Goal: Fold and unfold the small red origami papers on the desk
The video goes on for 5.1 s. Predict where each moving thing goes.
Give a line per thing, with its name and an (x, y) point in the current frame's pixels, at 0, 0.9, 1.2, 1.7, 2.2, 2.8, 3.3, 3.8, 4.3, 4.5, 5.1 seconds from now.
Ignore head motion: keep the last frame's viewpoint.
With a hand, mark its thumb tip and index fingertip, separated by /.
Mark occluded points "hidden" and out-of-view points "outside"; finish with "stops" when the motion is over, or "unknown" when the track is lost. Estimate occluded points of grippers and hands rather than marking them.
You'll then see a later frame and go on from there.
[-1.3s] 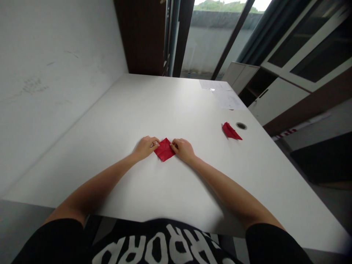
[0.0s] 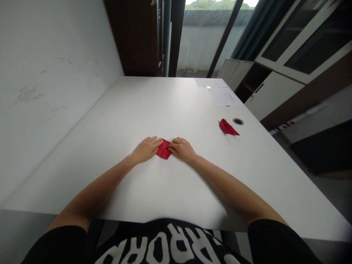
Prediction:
red origami paper: (164, 150) (164, 146) (165, 147) (168, 146) (166, 142) (163, 147) (167, 146) stops
left hand: (158, 149)/(165, 143) (159, 147)/(157, 145) (157, 144)/(158, 143) (161, 145)/(160, 138) (157, 139)/(157, 142) (161, 146)/(163, 142) (161, 150)/(164, 149) (162, 148)/(159, 151) (161, 149)/(166, 147) (159, 151)/(170, 145) (163, 153)/(170, 146)
right hand: (169, 149)/(170, 148) (168, 142)/(171, 141) (168, 142)/(171, 139) (169, 142)/(172, 143) (172, 137)/(171, 138) (166, 149)/(163, 148) (172, 151)/(166, 147) (172, 144)/(175, 149) (171, 143)/(178, 142) (171, 143)/(178, 142) (173, 145)/(180, 144)

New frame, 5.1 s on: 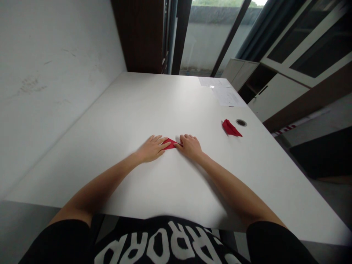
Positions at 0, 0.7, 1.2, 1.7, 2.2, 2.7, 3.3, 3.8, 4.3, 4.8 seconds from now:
left hand: (165, 151)/(172, 144) (165, 151)/(170, 143) (165, 148)/(167, 143) (165, 146)/(167, 143) (162, 141)/(168, 134) (161, 141)/(168, 134) (168, 148)/(172, 138) (161, 144)/(167, 139) (159, 145)/(167, 142) (163, 144)/(165, 140)
right hand: (175, 143)/(182, 143) (170, 145)/(177, 143) (182, 141)/(185, 142) (174, 145)/(172, 143) (171, 144)/(171, 135) (177, 140)/(174, 136) (175, 142)/(175, 136) (172, 146)/(170, 140) (177, 146)/(171, 145) (173, 142)/(171, 140)

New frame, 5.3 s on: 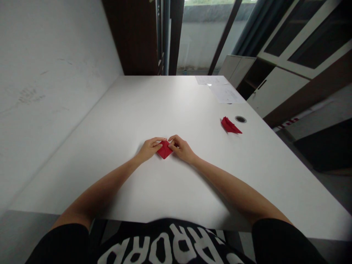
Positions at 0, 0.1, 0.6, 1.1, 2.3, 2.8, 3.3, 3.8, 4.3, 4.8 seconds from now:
left hand: (164, 146)/(166, 141) (164, 146)/(166, 141) (163, 144)/(163, 140) (162, 142)/(161, 145) (165, 154)/(168, 147) (163, 149)/(165, 148) (163, 146)/(160, 148) (162, 146)/(167, 139) (164, 148)/(165, 145) (161, 149)/(166, 140)
right hand: (170, 146)/(169, 142) (170, 147)/(169, 144) (169, 146)/(173, 149) (167, 148)/(170, 151) (174, 150)/(171, 147) (173, 148)/(173, 149) (171, 145)/(173, 146) (171, 144)/(175, 144) (171, 143)/(176, 142) (170, 145)/(171, 144)

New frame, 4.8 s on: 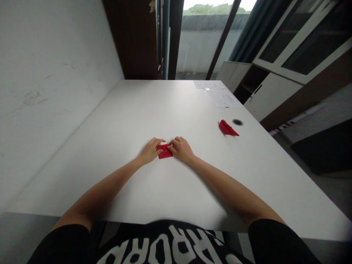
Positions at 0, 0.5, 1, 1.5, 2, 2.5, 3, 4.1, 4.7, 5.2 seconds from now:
red origami paper: (165, 151) (167, 145) (164, 148) (165, 147) (165, 148) (166, 146) (165, 146) (164, 147) (161, 146) (161, 145)
left hand: (161, 151)/(165, 142) (161, 146)/(160, 139) (161, 149)/(163, 148) (162, 151)/(163, 150) (162, 149)/(162, 146) (162, 149)/(167, 147) (163, 150)/(167, 146) (161, 147)/(165, 144) (158, 144)/(161, 141) (160, 142)/(159, 138)
right hand: (169, 147)/(170, 146) (168, 148)/(169, 149) (167, 150)/(166, 150) (168, 151)/(167, 150) (168, 147)/(170, 147) (169, 146)/(174, 145) (174, 143)/(176, 143) (167, 148)/(168, 148) (166, 147)/(165, 146) (163, 150)/(161, 149)

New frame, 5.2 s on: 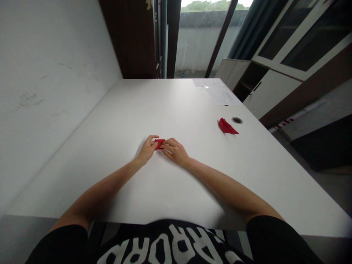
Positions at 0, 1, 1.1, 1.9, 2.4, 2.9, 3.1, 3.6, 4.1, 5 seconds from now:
left hand: (159, 142)/(159, 138) (163, 146)/(165, 146) (163, 147)/(165, 146) (156, 140)/(157, 141) (153, 137)/(153, 138) (153, 137)/(153, 139) (155, 139)/(154, 139) (160, 143)/(161, 142) (161, 147)/(163, 144) (159, 146)/(161, 147)
right hand: (163, 150)/(160, 149) (166, 147)/(165, 149) (166, 147)/(165, 149) (172, 143)/(172, 143) (173, 142)/(174, 141) (169, 146)/(169, 146) (171, 145)/(172, 146) (171, 146)/(172, 146) (168, 147)/(166, 141) (171, 147)/(174, 149)

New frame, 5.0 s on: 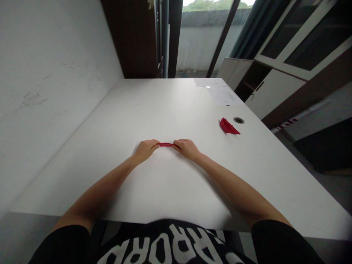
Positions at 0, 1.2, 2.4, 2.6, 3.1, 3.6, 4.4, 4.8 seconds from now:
red origami paper: (166, 144) (166, 142) (166, 141) (168, 140) (216, 126) (212, 127) (217, 127) (219, 127)
left hand: (160, 146)/(162, 147) (156, 142)/(157, 141) (156, 142)/(157, 141) (155, 140)/(156, 137) (155, 141)/(156, 141) stops
right hand: (172, 146)/(175, 148) (175, 145)/(174, 144) (176, 143)/(175, 142) (177, 142)/(175, 142) (221, 131)/(221, 132) (215, 133)/(216, 134) (219, 132)/(218, 135) (220, 133)/(220, 135)

